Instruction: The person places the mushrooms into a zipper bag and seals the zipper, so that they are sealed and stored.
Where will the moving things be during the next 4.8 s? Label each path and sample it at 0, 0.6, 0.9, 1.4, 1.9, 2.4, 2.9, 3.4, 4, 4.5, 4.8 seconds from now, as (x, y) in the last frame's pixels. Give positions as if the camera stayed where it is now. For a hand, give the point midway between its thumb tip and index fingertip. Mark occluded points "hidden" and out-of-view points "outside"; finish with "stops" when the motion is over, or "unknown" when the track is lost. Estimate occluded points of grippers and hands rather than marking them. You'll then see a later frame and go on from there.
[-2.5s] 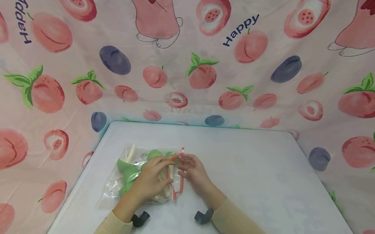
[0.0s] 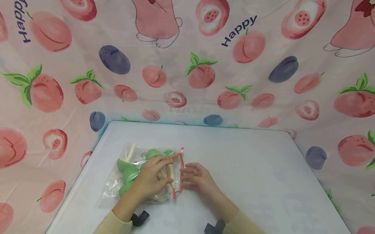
clear zipper bag of green mushrooms: (145, 174) (144, 174) (144, 174) (145, 174) (145, 174) (147, 175) (149, 176) (151, 177) (153, 177) (156, 177) (157, 177)
left hand: (174, 171) (176, 168) (176, 168) (177, 168) (178, 168) (176, 167) (176, 165) (176, 164) (177, 162) (177, 158) (177, 152)
right hand: (186, 171) (184, 182) (182, 185) (181, 188) (180, 190) (181, 190) (186, 187) (189, 187) (193, 186) (196, 186) (197, 185)

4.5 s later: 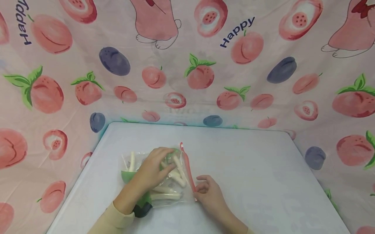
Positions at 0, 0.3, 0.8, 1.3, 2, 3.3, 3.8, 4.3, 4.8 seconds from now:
clear zipper bag of green mushrooms: (155, 177) (157, 177) (158, 178) (159, 178) (160, 177) (164, 176) stops
left hand: (177, 158) (177, 152) (177, 144) (180, 139) (182, 138) (187, 141) (187, 139) (187, 139) (186, 136)
right hand: (196, 186) (197, 186) (198, 186) (199, 186) (199, 187) (202, 187) stops

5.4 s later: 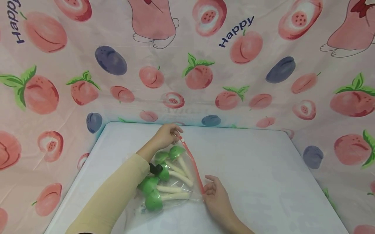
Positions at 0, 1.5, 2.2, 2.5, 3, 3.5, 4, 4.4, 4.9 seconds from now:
clear zipper bag of green mushrooms: (163, 177) (165, 179) (165, 180) (165, 180) (166, 182) (168, 184) stops
left hand: (181, 135) (183, 138) (184, 139) (186, 140) (189, 143) (192, 145) (193, 146) stops
right hand: (205, 186) (208, 184) (209, 169) (207, 163) (202, 155) (199, 151) stops

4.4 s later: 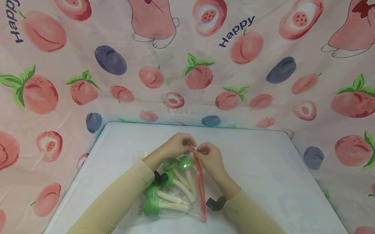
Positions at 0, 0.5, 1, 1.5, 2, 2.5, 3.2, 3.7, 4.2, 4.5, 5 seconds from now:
left hand: (194, 148) (194, 149) (194, 148) (193, 147) (192, 147) (192, 146) (190, 145) (189, 145) (188, 143) stops
right hand: (197, 151) (196, 152) (197, 153) (196, 154) (196, 156) (196, 158) (195, 160) (195, 162) (194, 163) stops

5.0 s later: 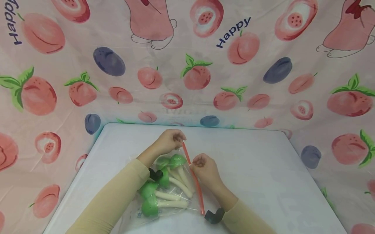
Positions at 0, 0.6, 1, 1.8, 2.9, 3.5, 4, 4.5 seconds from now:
left hand: (184, 142) (182, 141) (181, 141) (180, 140) (178, 137) stops
right hand: (193, 165) (193, 167) (193, 169) (195, 172) (197, 174) (199, 177) (201, 179) (201, 182)

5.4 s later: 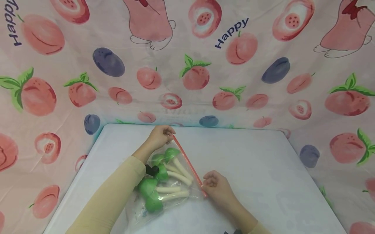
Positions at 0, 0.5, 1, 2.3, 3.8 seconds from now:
clear zipper bag of green mushrooms: (162, 179) (162, 180) (163, 180) (167, 184) (170, 187)
left hand: (175, 135) (175, 135) (176, 136) (186, 141) (175, 139)
right hand: (203, 183) (205, 185) (207, 187) (200, 171) (206, 169)

